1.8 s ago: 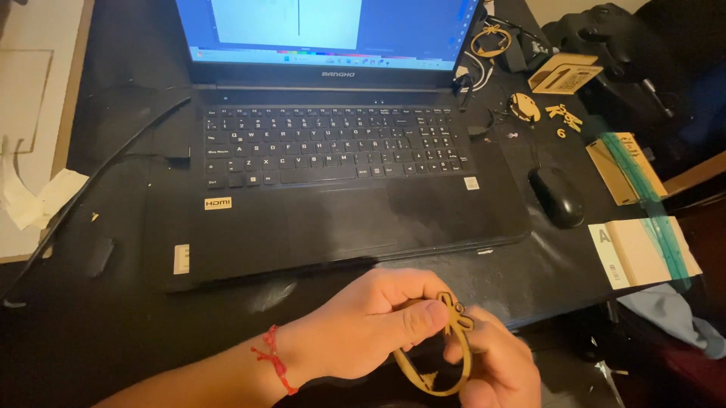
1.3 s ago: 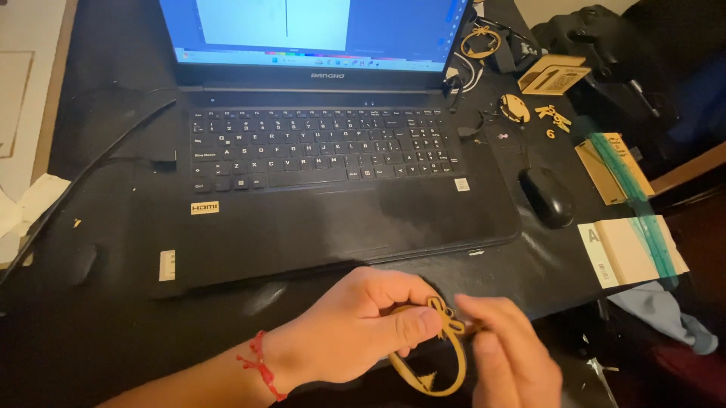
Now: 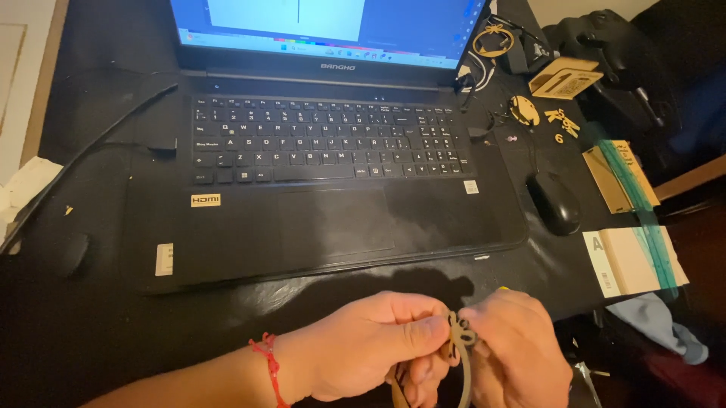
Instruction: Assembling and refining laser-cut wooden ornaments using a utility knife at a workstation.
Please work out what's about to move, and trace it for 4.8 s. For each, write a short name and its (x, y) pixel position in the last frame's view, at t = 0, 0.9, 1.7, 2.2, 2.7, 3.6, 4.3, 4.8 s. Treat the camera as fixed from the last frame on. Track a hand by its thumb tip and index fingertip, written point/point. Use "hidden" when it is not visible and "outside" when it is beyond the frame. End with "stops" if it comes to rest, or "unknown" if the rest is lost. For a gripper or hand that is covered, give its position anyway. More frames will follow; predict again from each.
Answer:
wooden ring ornament with bow: (436, 368) (424, 359) (440, 356) (451, 353) (463, 361) (460, 378) (467, 391) (471, 394)
yellow utility knife: hidden hidden (470, 330) (481, 334) (492, 337) hidden hidden hidden
left hand: (450, 326)/(437, 360) (442, 326)/(430, 367) (444, 311)/(438, 358) (448, 314)/(441, 358) (447, 327)/(439, 349) (453, 342)/(451, 361) (458, 370)/(453, 370) (465, 379)/(448, 375)
right hand: (477, 333)/(465, 323) (464, 317)/(450, 292) (468, 331)/(455, 292) (512, 292)/(508, 261) (505, 334)/(477, 330) (477, 375)/(454, 372) (479, 393)/(472, 382) (496, 392)/(480, 388)

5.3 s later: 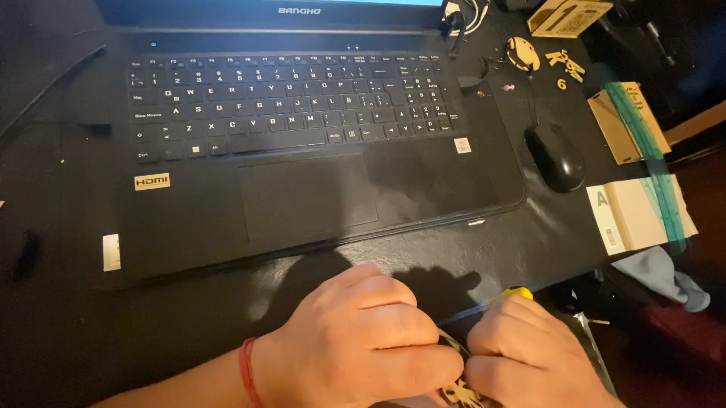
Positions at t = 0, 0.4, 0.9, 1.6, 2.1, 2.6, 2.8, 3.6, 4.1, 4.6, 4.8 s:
wooden ring ornament with bow: (456, 363) (449, 359) (445, 357) (434, 328) (440, 334) (434, 330) (435, 332) (426, 332) (417, 355) (415, 358) (416, 361)
yellow utility knife: (517, 299) (579, 318) (596, 330) (522, 381) (476, 354) (471, 355) (479, 349) (536, 357) (478, 332) (483, 350) (484, 355)
left hand: (444, 390)/(440, 365) (446, 373)/(445, 377) (447, 384)/(457, 385) (446, 372)/(420, 393) (447, 383)/(425, 382) (425, 371)/(419, 390) (429, 376)/(417, 390) (440, 310)/(437, 304) (443, 320)/(442, 317) (444, 329)/(446, 329) (445, 333)/(447, 332)
right hand: (459, 373)/(477, 384) (474, 380)/(482, 372) (478, 384)/(464, 353) (485, 396)/(479, 353) (451, 394)/(481, 358) (449, 390)/(480, 361) (453, 394)/(484, 350) (483, 381)/(511, 366) (431, 370)/(460, 347) (462, 376)/(450, 361) (439, 364)/(437, 364)

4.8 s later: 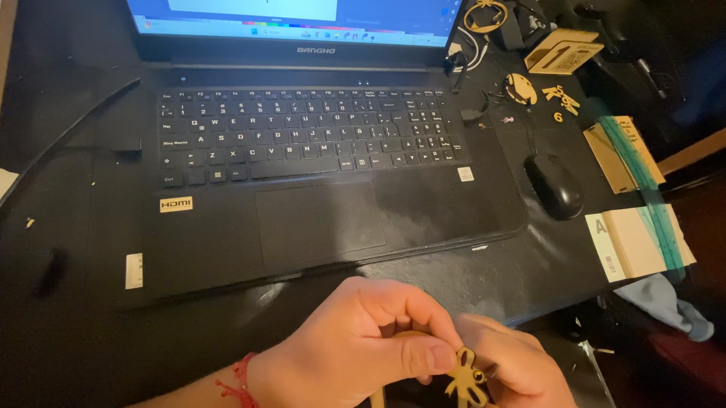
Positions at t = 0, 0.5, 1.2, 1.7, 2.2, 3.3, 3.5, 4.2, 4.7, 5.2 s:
wooden ring ornament with bow: (425, 382) (424, 383) (436, 343) (440, 343) (443, 351) (437, 367) (437, 369) (442, 376) stops
yellow utility knife: (490, 376) (492, 389) (509, 364) (526, 360) (523, 357) hidden hidden hidden hidden hidden
left hand: (453, 354)/(455, 354) (454, 353)/(456, 353) (455, 362)/(453, 344) (456, 353)/(453, 332) (454, 339)/(438, 323) (453, 354)/(445, 369) (450, 355)/(441, 373) (456, 362)/(441, 378) (453, 360)/(446, 379) (453, 360)/(436, 371)
right hand: (448, 384)/(444, 386) (462, 394)/(470, 398) (472, 368)/(483, 358) (480, 361)/(489, 354) (487, 361)/(494, 357) (442, 399)/(456, 383) (443, 398)/(456, 389) (447, 398)/(473, 404) (453, 380)/(468, 402) (457, 389)/(494, 400)

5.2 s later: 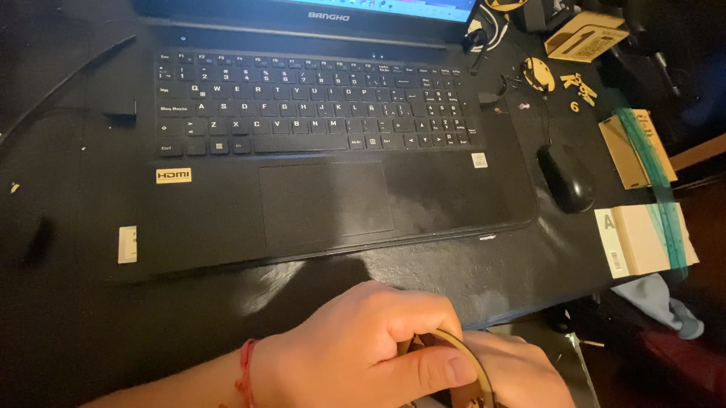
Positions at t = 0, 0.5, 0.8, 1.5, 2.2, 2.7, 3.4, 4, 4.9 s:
wooden ring ornament with bow: (451, 371) (453, 370) (454, 371) (481, 349) (505, 321) (496, 330) (486, 350) (462, 349) (477, 364)
yellow utility knife: hidden hidden hidden (516, 334) (562, 343) (560, 346) (574, 354) (549, 343) (493, 337)
left hand: (464, 358)/(443, 367) (466, 357)/(447, 368) (468, 358)/(449, 367) (479, 379)/(470, 331) (478, 373)/(491, 263) (457, 318)/(461, 304) (456, 315)/(446, 343) (450, 327)/(448, 320) (456, 319)/(462, 342)
right hand: (460, 384)/(498, 398) (456, 374)/(481, 401) (454, 381)/(500, 400) (522, 384)/(516, 371) (507, 365)/(517, 385) (516, 363)/(510, 365) (504, 380)/(514, 361) (493, 385)/(493, 360) (497, 348)/(470, 321)

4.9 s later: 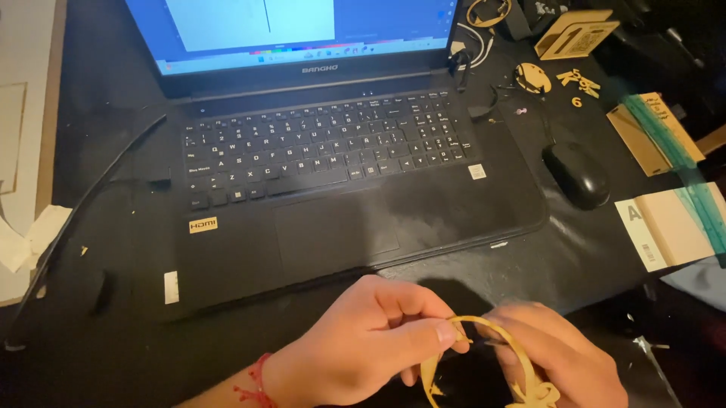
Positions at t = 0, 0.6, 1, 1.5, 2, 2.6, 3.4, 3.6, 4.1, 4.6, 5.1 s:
wooden ring ornament with bow: (479, 368) (473, 373) (471, 371) (472, 373) (465, 362) (466, 369) (482, 306) (476, 309) (457, 314) (451, 307) (445, 301)
yellow utility knife: (495, 341) (484, 342) (488, 358) (483, 343) (480, 355) (478, 339) (550, 361) (567, 345) (546, 311) (485, 303) (563, 309)
left hand: (453, 327)/(465, 348) (453, 333)/(462, 353) (454, 334)/(460, 353) (453, 333)/(462, 353) (447, 318)/(455, 340) (450, 325)/(459, 348) (443, 307)/(433, 314) (437, 304)/(440, 307) (440, 296)/(445, 299) (446, 321)/(435, 314) (441, 313)/(402, 331)
right hand: (499, 351)/(471, 327) (512, 361)/(481, 326) (506, 357)/(479, 334) (515, 356)/(479, 328) (506, 386)/(468, 332) (503, 351)/(472, 329) (565, 311)/(542, 269) (554, 320)/(538, 266) (548, 319)/(522, 309) (498, 316)/(490, 294) (497, 318)/(488, 287)

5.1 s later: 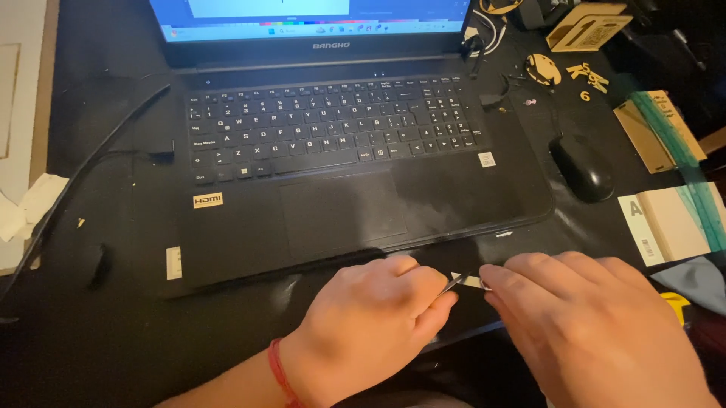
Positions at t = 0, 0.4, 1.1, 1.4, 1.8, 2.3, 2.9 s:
wooden ring ornament with bow: (449, 286) (453, 287) (448, 264) (452, 266) (460, 264) (454, 262) (491, 265)
yellow utility knife: (567, 295) (547, 311) (505, 321) (488, 303) (463, 278) (467, 253) (541, 310)
left hand: (444, 298)/(406, 313) (452, 300)/(435, 300) (455, 281)/(456, 275) (450, 292)/(459, 271) (448, 283)/(450, 265) (443, 280)/(450, 257) (442, 290)/(478, 286)
right hand: (500, 303)/(493, 273) (503, 319)/(497, 270) (505, 326)/(478, 323) (485, 300)/(462, 303) (470, 293)/(447, 293) (474, 275)/(458, 290) (514, 286)/(495, 294)

